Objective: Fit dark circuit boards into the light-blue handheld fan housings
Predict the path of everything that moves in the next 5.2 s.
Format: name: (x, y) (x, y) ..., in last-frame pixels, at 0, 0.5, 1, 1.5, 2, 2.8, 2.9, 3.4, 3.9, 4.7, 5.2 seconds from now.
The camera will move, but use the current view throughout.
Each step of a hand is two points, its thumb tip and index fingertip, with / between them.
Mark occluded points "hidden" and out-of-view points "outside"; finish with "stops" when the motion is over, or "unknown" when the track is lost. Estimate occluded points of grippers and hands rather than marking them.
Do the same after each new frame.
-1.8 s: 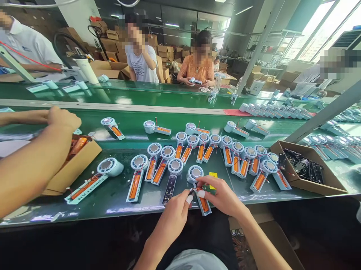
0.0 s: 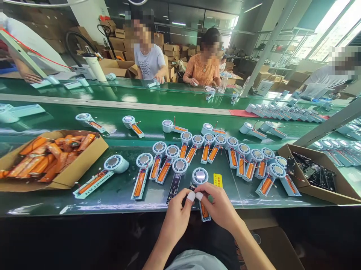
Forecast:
left hand: (195, 192)/(196, 202) (190, 197)/(190, 189) (189, 199)/(193, 191) (189, 198)/(195, 191) (184, 203)/(197, 190) (188, 200)/(192, 190) (188, 199)/(192, 191) (189, 198)/(194, 194) stops
right hand: (199, 195)/(194, 196) (201, 191)/(194, 192) (199, 191)/(194, 191) (199, 190)/(195, 190) (209, 193)/(201, 191) (201, 191)/(194, 192) (202, 191)/(194, 192) (203, 192)/(197, 194) (201, 191)/(200, 197) (198, 194)/(198, 200) (200, 193)/(197, 197)

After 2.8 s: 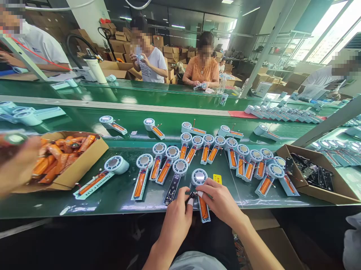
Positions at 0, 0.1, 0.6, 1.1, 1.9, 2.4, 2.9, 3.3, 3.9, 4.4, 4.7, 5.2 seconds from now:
light-blue handheld fan housing: (201, 191) (201, 191) (201, 191) (201, 191) (201, 191) (201, 191) (201, 191) (201, 191) (201, 191) (199, 200) (199, 203) (198, 196)
dark circuit board: (192, 196) (192, 195) (192, 195) (193, 195) (190, 195) (192, 196) (193, 195) (191, 197) (195, 195) (216, 216) (220, 217) (219, 212)
left hand: (188, 200)/(192, 190) (188, 200)/(192, 192) (189, 199)/(194, 194) (190, 197)/(194, 196) (187, 197)/(193, 197) (187, 197)/(195, 197) (187, 201)/(196, 194) (186, 203)/(196, 194) (191, 203)/(197, 192) (204, 201)/(207, 202) (204, 198)/(206, 193) (202, 197)/(200, 189)
right hand: (201, 192)/(194, 192) (201, 191)/(194, 192) (202, 192)/(196, 195) (200, 192)/(200, 198) (197, 195)/(198, 200) (199, 194)/(197, 197) (198, 194)/(198, 198) (199, 193)/(193, 192) (197, 196)/(193, 199) (204, 198)/(203, 200) (215, 201)/(212, 202) (209, 204)/(207, 197)

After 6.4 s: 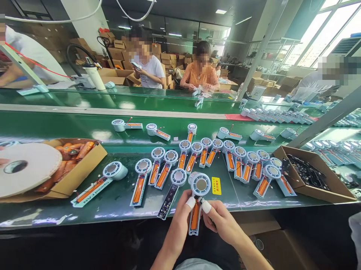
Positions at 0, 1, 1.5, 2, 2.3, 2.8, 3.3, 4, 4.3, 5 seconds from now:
light-blue handheld fan housing: (198, 199) (194, 192) (197, 191) (196, 192) (199, 191) (200, 183) (199, 183) (200, 184) stops
dark circuit board: (205, 209) (201, 202) (199, 207) (198, 203) (201, 200) (202, 192) (201, 191) (202, 193) stops
left hand: (194, 197)/(198, 194) (195, 198)/(190, 186) (196, 193)/(196, 187) (196, 190)/(199, 192) (199, 193)/(202, 191) (169, 208)/(173, 196) (171, 207)/(176, 197) (174, 202)/(176, 192) (171, 205)/(176, 193) (171, 206)/(176, 195)
right hand: (202, 202)/(210, 225) (205, 210)/(200, 192) (203, 220)/(204, 192) (200, 218)/(205, 194) (205, 212)/(208, 189) (206, 203)/(204, 186) (205, 203)/(201, 192) (205, 203)/(201, 187) (205, 202)/(201, 188) (202, 203)/(199, 190)

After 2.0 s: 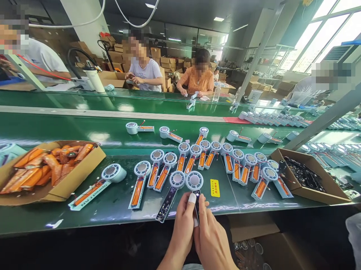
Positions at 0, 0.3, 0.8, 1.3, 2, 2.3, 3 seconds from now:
light-blue handheld fan housing: (195, 194) (198, 192) (199, 185) (198, 185) (199, 187) stops
dark circuit board: (197, 205) (200, 202) (201, 194) (200, 193) (201, 195) stops
left hand: (195, 192)/(198, 194) (198, 195)/(201, 193) (168, 211)/(172, 198) (170, 210)/(175, 199) (173, 204)/(175, 195) (170, 207)/(175, 195) (170, 209)/(175, 197)
right hand: (199, 220)/(204, 196) (204, 215)/(207, 191) (205, 205)/(203, 188) (204, 205)/(200, 194) (204, 205)/(200, 189) (204, 205)/(200, 190) (201, 205)/(198, 192)

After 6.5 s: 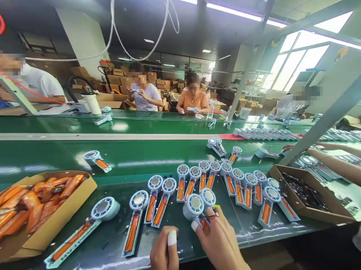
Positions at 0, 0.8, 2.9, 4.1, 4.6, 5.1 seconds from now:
light-blue handheld fan housing: (199, 215) (192, 225) (190, 222) (185, 232) stops
light-blue handheld fan housing: (210, 205) (204, 218) (201, 210) stops
light-blue handheld fan housing: (135, 219) (140, 207) (147, 202) stops
dark circuit board: hidden hidden (253, 200) (171, 242) (165, 242) (172, 243)
left hand: (171, 234)/(179, 234) (161, 208)/(155, 196) outside/(217, 265) (183, 232)/(182, 243) (175, 235)/(173, 249) (176, 239)/(179, 249)
right hand: (199, 225)/(201, 221) (204, 250)/(199, 233) (261, 191)/(257, 185) (191, 233)/(183, 234) (182, 241)/(175, 242) (183, 235)/(177, 240)

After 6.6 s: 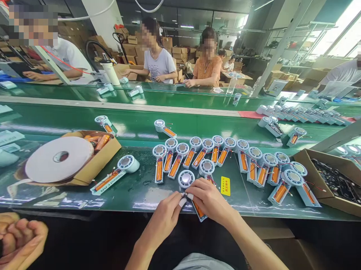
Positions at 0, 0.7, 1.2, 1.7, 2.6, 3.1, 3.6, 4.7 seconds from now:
dark circuit board: (184, 196) (186, 196) (178, 195) (180, 195) (183, 196) (184, 195) (182, 195) (176, 198)
left hand: (182, 200)/(186, 209) (184, 199)/(192, 195) (176, 197)/(177, 188) (180, 196)/(183, 193) (180, 201)/(184, 191) (181, 199)/(188, 192) (180, 200)/(187, 193) (173, 208)/(188, 193)
right hand: (193, 194)/(184, 194) (206, 196)/(198, 190) (188, 186)/(186, 183) (189, 193)/(180, 193) (191, 193)/(189, 199) (190, 191)/(188, 195) (189, 192)/(184, 193) (197, 197)/(191, 199)

